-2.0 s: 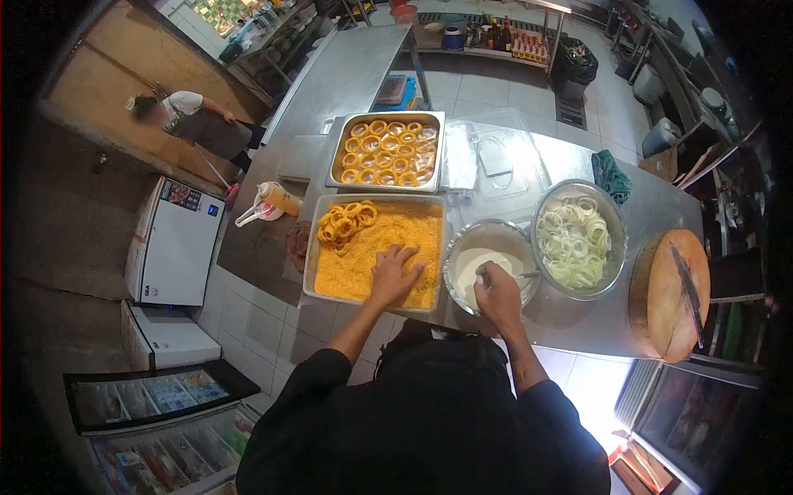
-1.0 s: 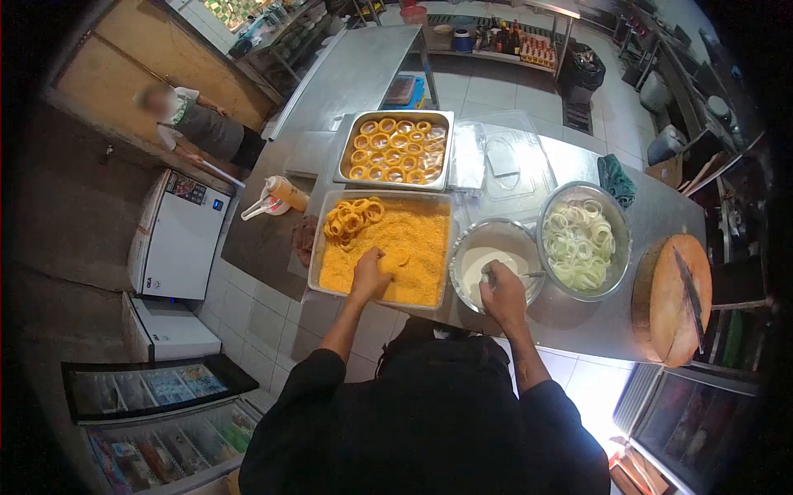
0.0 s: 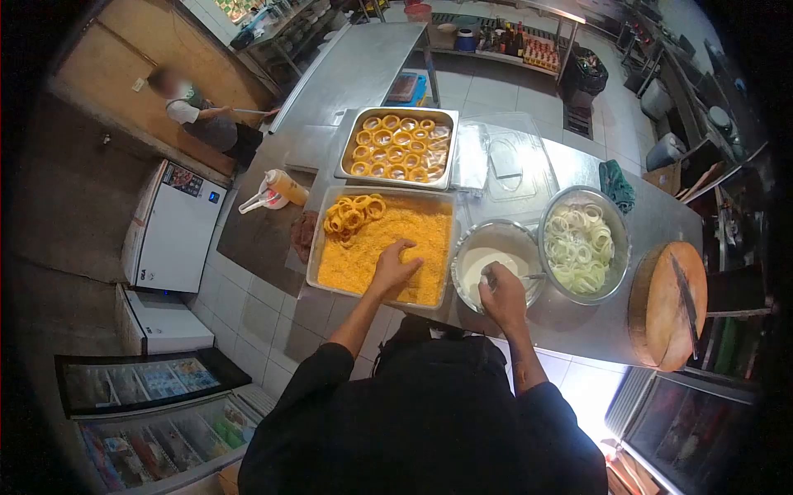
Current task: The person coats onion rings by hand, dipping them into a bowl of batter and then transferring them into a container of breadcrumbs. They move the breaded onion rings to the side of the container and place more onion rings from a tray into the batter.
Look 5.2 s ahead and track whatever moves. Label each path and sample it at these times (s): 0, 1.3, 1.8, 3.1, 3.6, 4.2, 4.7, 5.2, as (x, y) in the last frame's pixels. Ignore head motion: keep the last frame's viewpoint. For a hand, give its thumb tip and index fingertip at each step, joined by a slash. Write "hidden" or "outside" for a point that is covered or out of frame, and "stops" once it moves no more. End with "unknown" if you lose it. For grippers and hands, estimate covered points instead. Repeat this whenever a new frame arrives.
onion ring: (406, 255) hidden (407, 214) stops
left hand: (418, 255)/(409, 238) (389, 218)/(373, 211) (402, 269)/(392, 260) (399, 263)/(391, 260) stops
right hand: (484, 280)/(487, 270) (506, 266)/(509, 256) (500, 265)/(500, 257) (497, 295)/(503, 296) (499, 299)/(505, 297) (512, 281)/(512, 278) (512, 271)/(510, 261) (486, 277)/(488, 268)

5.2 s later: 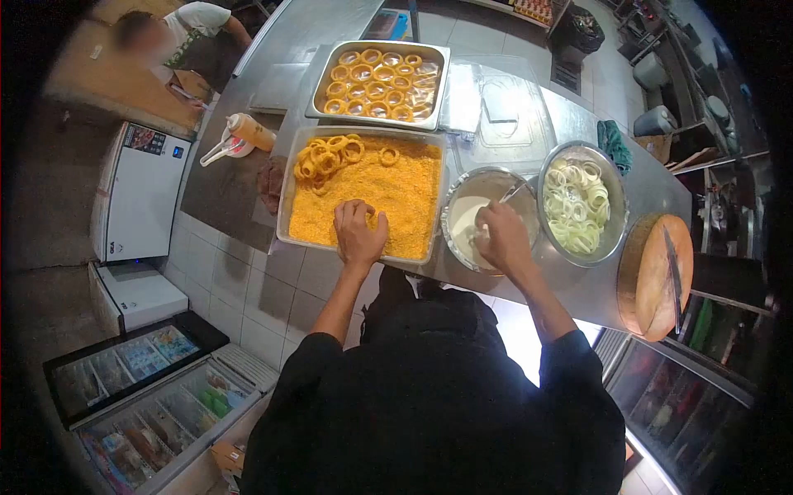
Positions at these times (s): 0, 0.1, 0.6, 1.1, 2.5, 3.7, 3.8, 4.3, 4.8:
onion ring: (480, 230) (491, 227) (488, 236) (480, 239) (478, 239) (388, 207) stops
left hand: (381, 212)/(370, 208) (380, 212)/(369, 209) (382, 212)/(371, 208) (407, 223)/(396, 196) (349, 205)/(346, 191) (397, 233)/(384, 193) (393, 231)/(377, 188) (395, 195)/(399, 176) (401, 223)/(404, 187)
right hand: (480, 230)/(483, 221) (486, 227)/(489, 218) (485, 240)/(484, 229) (481, 239)/(481, 225) (472, 238)/(478, 227) (493, 234)/(498, 225) stops

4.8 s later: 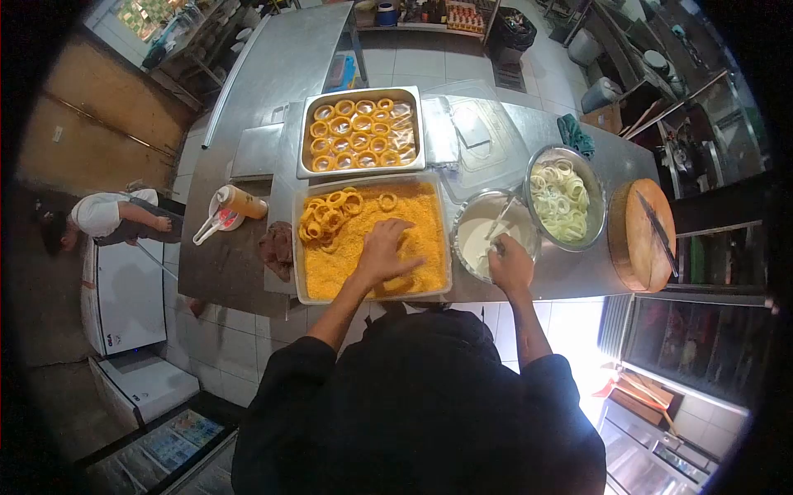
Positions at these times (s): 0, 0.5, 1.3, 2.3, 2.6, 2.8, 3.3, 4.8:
onion ring: (404, 244) (395, 246) (395, 249) (402, 252) (396, 249) (388, 252) (364, 226) (375, 196)
left hand: (418, 260)/(412, 227) (399, 254)/(391, 230) (408, 255)/(397, 239) (414, 262)/(406, 238) (403, 260)/(390, 241) (409, 264)/(391, 250) (386, 225)/(371, 224) (377, 255)/(370, 250)

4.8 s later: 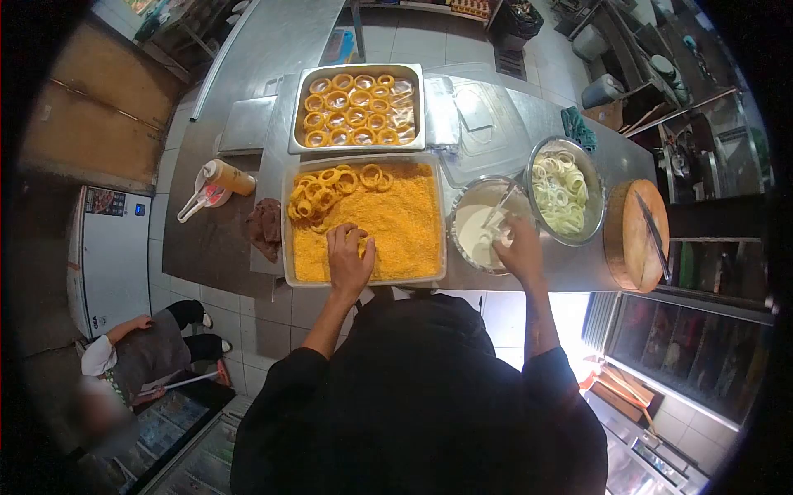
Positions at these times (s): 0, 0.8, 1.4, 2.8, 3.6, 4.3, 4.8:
onion ring: (503, 235) (483, 246) (487, 236) (396, 240) (387, 235) stops
left hand: (369, 237)/(363, 231) (372, 239)/(362, 230) (378, 252)/(380, 246) (405, 253)/(400, 225) (397, 252)/(381, 211) (402, 252)/(389, 232) (407, 257)/(389, 235)
right hand: (496, 237)/(504, 222) (484, 242)/(484, 227) stops

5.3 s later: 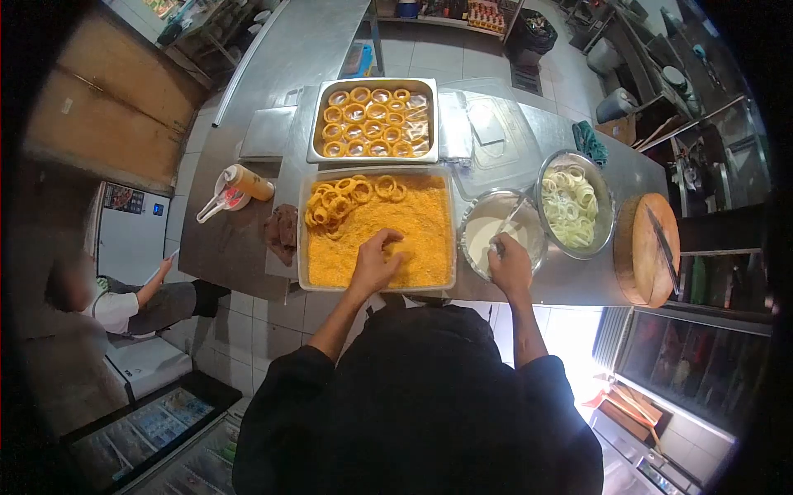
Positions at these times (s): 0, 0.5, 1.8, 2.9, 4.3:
onion ring: (393, 249) (402, 256) (371, 196) stops
small onion ring: hidden hidden (492, 267) (491, 255) (411, 253)
left hand: (404, 253)/(396, 234) (417, 267)/(403, 257) (384, 252)/(375, 242) (374, 252)/(375, 246) (390, 265)/(377, 239)

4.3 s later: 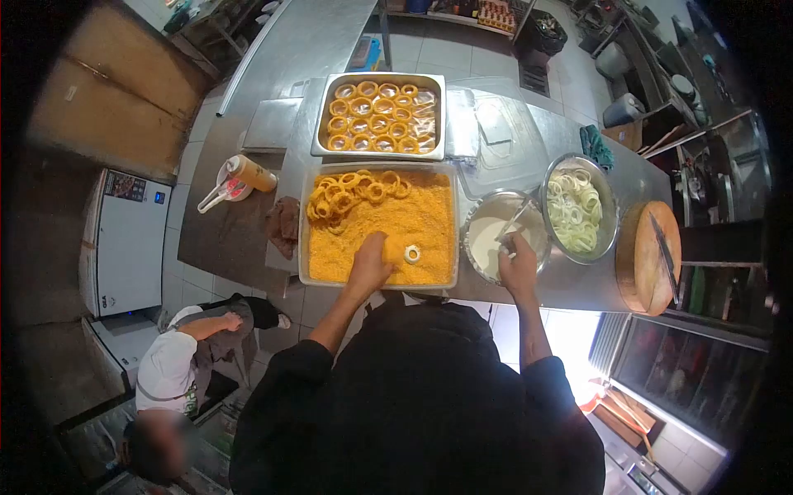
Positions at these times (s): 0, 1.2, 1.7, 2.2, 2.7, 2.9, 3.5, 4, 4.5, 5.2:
small onion ring: (413, 254) (413, 254) (412, 248) (417, 249) (407, 247) (403, 245) (402, 235) (400, 225) (367, 205) hidden
left hand: (392, 262)/(380, 235) (412, 261)/(403, 223) (423, 259)/(415, 230) (429, 264)/(421, 236) (396, 259)/(381, 225) (415, 254)/(403, 225) (407, 234)/(405, 204) (401, 226)/(401, 202) (377, 206)/(362, 183) (381, 243)/(371, 225)
right hand: (504, 247)/(504, 235) (500, 246)/(501, 236) (499, 247)/(500, 236) (499, 247)/(500, 236) (499, 245)/(501, 236) (499, 246)/(500, 237) (501, 245)/(502, 237) (500, 245)/(503, 237) (502, 247)/(504, 238) (501, 263)/(505, 252)

